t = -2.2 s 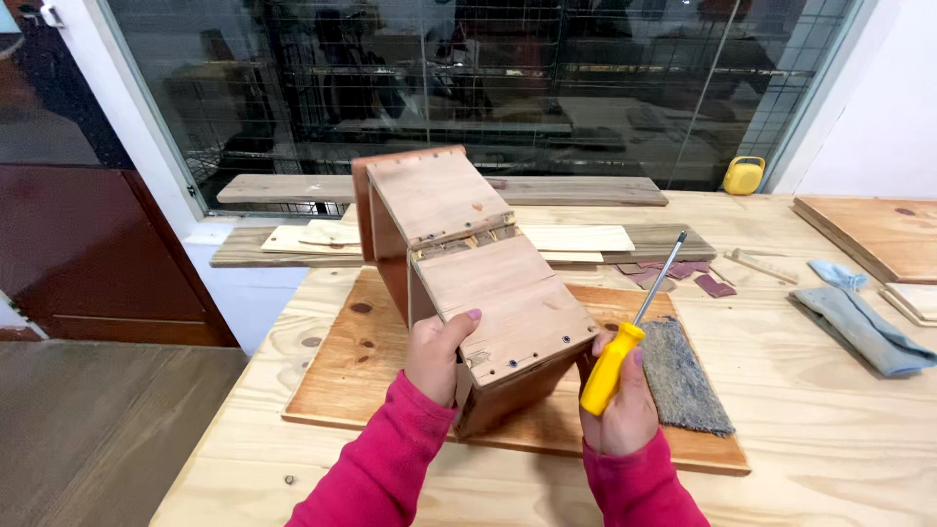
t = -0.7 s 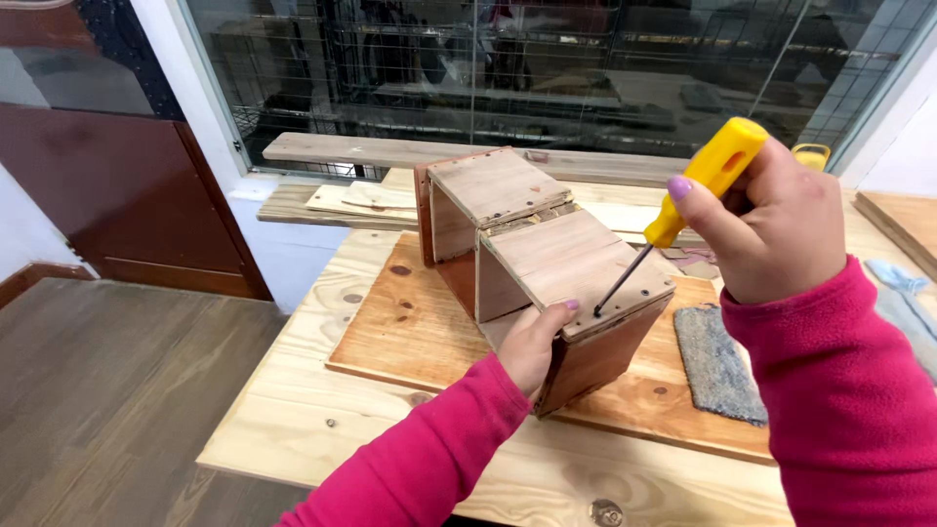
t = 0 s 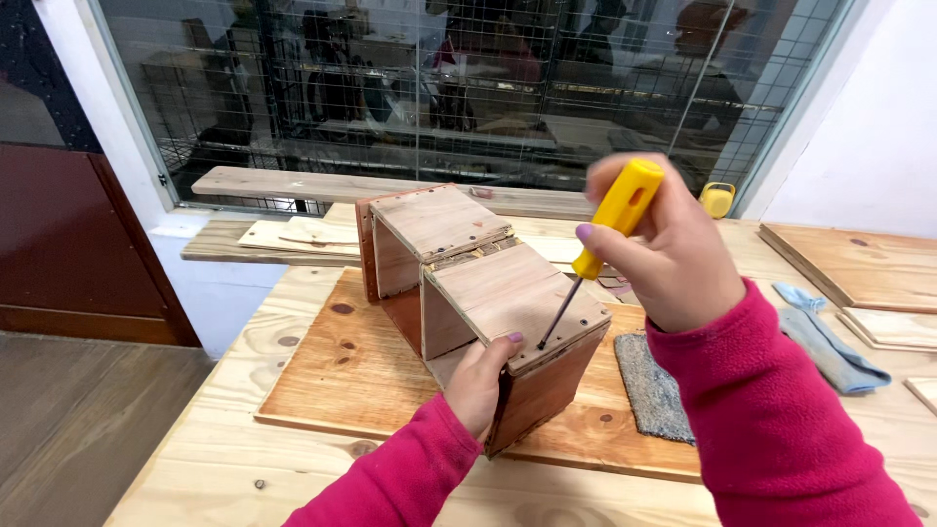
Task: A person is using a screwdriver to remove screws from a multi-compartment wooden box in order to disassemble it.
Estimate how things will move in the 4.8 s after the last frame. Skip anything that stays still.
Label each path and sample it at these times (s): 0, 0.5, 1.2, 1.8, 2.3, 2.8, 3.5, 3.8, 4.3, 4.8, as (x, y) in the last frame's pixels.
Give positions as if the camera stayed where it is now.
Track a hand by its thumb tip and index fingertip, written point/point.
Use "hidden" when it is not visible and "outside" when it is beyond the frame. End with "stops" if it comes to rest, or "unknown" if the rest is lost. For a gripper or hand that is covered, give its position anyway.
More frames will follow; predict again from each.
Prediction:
yellow-handled screwdriver: (594, 255) (586, 263) (581, 256) (577, 257) (572, 265) (696, 246) (632, 254) (618, 252) (620, 254) (633, 259)
left hand: (515, 338)/(521, 334) (508, 345)/(528, 344) (514, 346)/(529, 342) (508, 341)/(522, 336) (517, 344)/(530, 341) (503, 341)/(511, 338) (491, 344)/(502, 340) (491, 345)/(500, 342) stops
right hand: (582, 228)/(596, 189) (589, 167)/(604, 187) (602, 120)/(607, 166) (598, 145)/(579, 180) (576, 131)/(590, 194) (833, 133)/(757, 177) (707, 128)/(666, 182) (662, 145)/(625, 168) (660, 135)/(649, 173) (685, 155)/(675, 192)

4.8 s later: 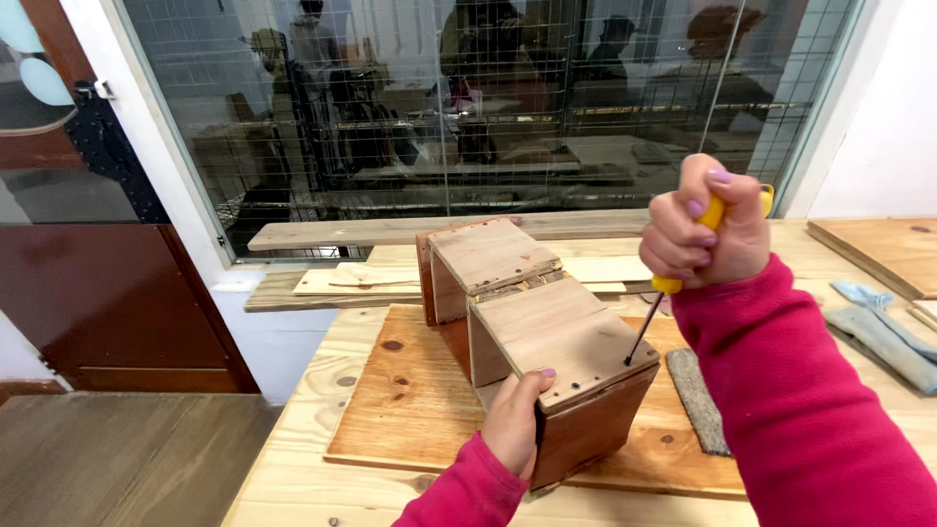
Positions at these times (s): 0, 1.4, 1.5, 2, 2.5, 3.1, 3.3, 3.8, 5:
wooden compartment box: (530, 337) (527, 336) (525, 339) (570, 375) (570, 375) (570, 375) (570, 375) (570, 375) (487, 350)
yellow-handled screwdriver: (671, 278) (640, 286) (646, 279) (656, 285) (642, 276) (669, 270) (671, 272) (665, 267) (517, 279)
left hand: (544, 377)/(552, 371) (543, 377)/(552, 368) (537, 379)/(552, 371) (533, 351)/(512, 406) (676, 199)/(711, 171) (714, 200)/(731, 157) (729, 215)/(731, 175) (705, 199)/(725, 157) (527, 213)/(543, 173)
right hand: (708, 179)/(702, 213) (666, 199)/(633, 233) (681, 188)/(650, 209) (652, 170)/(678, 210) (624, 214)/(608, 184) (698, 244)/(651, 238) (715, 237)/(672, 215) (696, 240)/(649, 229) (551, 361)/(552, 321)

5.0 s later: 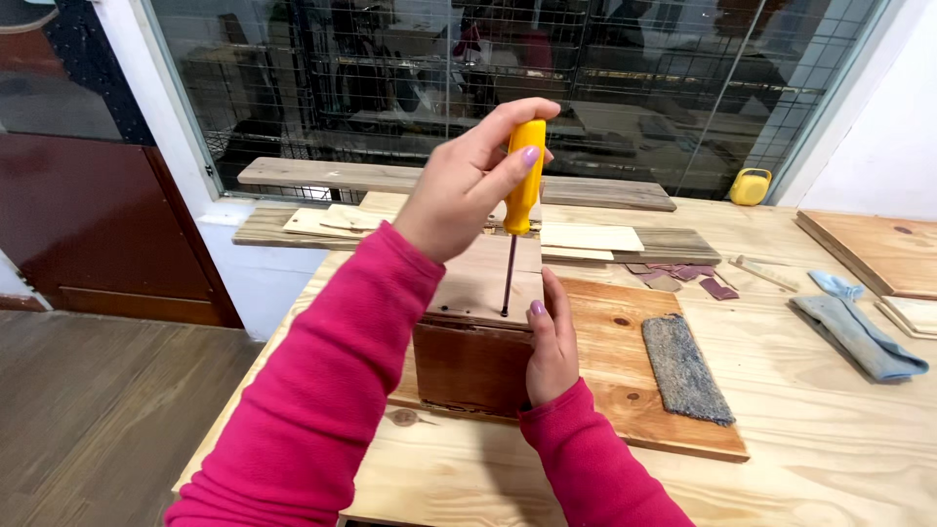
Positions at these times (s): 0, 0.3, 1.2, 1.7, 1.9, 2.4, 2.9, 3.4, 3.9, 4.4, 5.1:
wooden compartment box: (480, 290) (484, 294) (475, 284) (462, 279) (461, 281) (468, 285) (467, 287) (462, 286) (487, 305) (470, 273) (448, 274)
yellow-handled screwdriver: (518, 218) (517, 224) (512, 213) (500, 208) (497, 213) (507, 217) (501, 218) (499, 220) (540, 210) (553, 218) (500, 205)
left hand: (536, 153)/(556, 115) (554, 164)/(540, 132) (565, 159)/(523, 136) (502, 143)/(535, 101) (510, 151)/(527, 119) (536, 162)/(555, 93) (548, 160)/(510, 130) (532, 164)/(525, 135) (595, 158)/(549, 115) (503, 343)/(507, 292) (421, 323)/(391, 286)
right hand: (538, 307)/(544, 271) (542, 311)/(547, 274) (523, 299)/(530, 261) (518, 293)/(524, 257) (519, 297)/(526, 259) (522, 301)/(528, 265) (523, 301)/(528, 265) (524, 300)/(527, 265) (503, 225)/(522, 184) (578, 173)/(539, 193) (510, 204)/(522, 178)

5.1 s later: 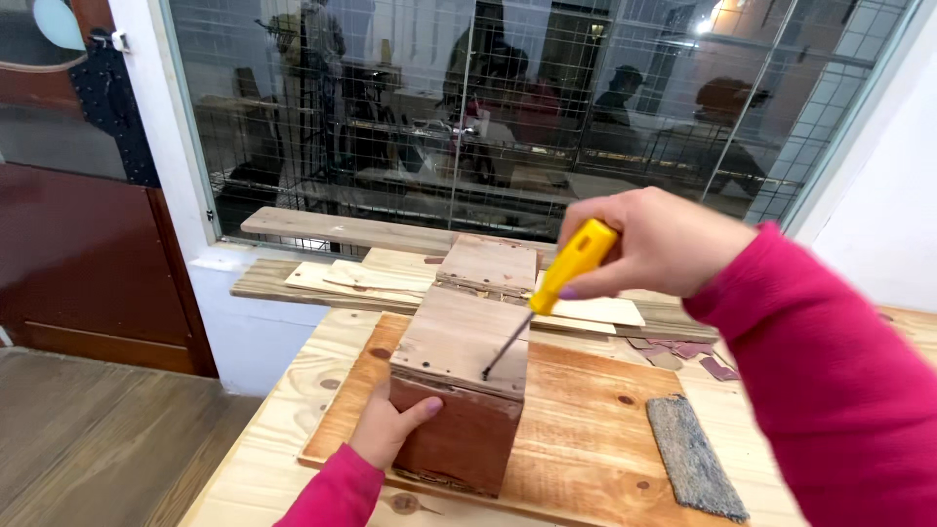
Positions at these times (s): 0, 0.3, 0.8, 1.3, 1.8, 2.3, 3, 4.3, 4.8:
wooden compartment box: (468, 348) (446, 339) (464, 387) (459, 367) (447, 359) (446, 359) (446, 360) (444, 363) (422, 368)
yellow-handled screwdriver: (548, 297) (574, 322) (633, 474) outside outside outside outside outside outside
left hand: (439, 400)/(406, 356) (412, 379)/(412, 354) (454, 478)/(469, 416) (414, 460)/(408, 420) (441, 468)/(401, 421) (437, 470)/(400, 421) (438, 471)/(402, 423) (436, 471)/(397, 419) (434, 470)/(389, 424)
right hand: (559, 298)/(570, 273) (619, 347)/(612, 321) (652, 514)/(637, 481) outside outside outside outside outside outside

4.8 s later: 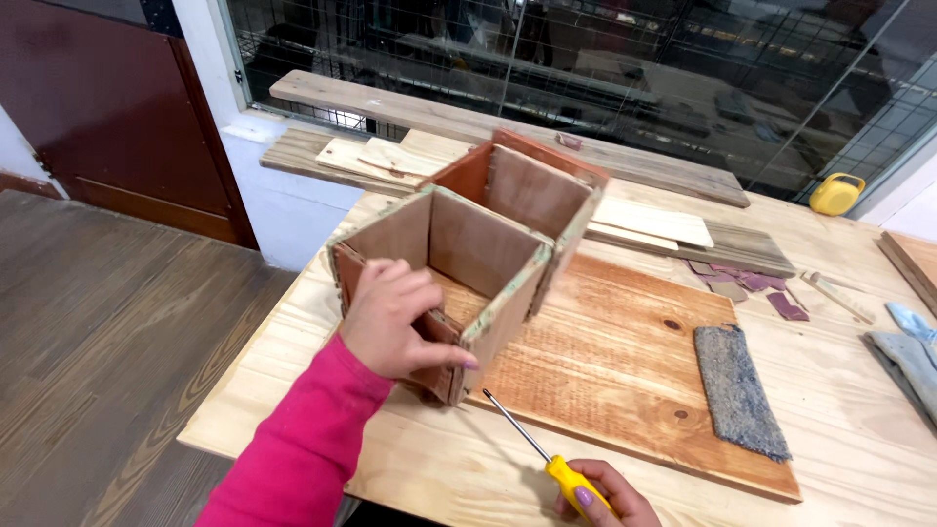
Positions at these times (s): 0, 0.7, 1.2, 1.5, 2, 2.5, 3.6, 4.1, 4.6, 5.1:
right hand: (578, 492)/(568, 467) (576, 481)/(555, 476) (572, 483)/(549, 478) (574, 479)/(564, 455) (585, 478)/(579, 461) stops

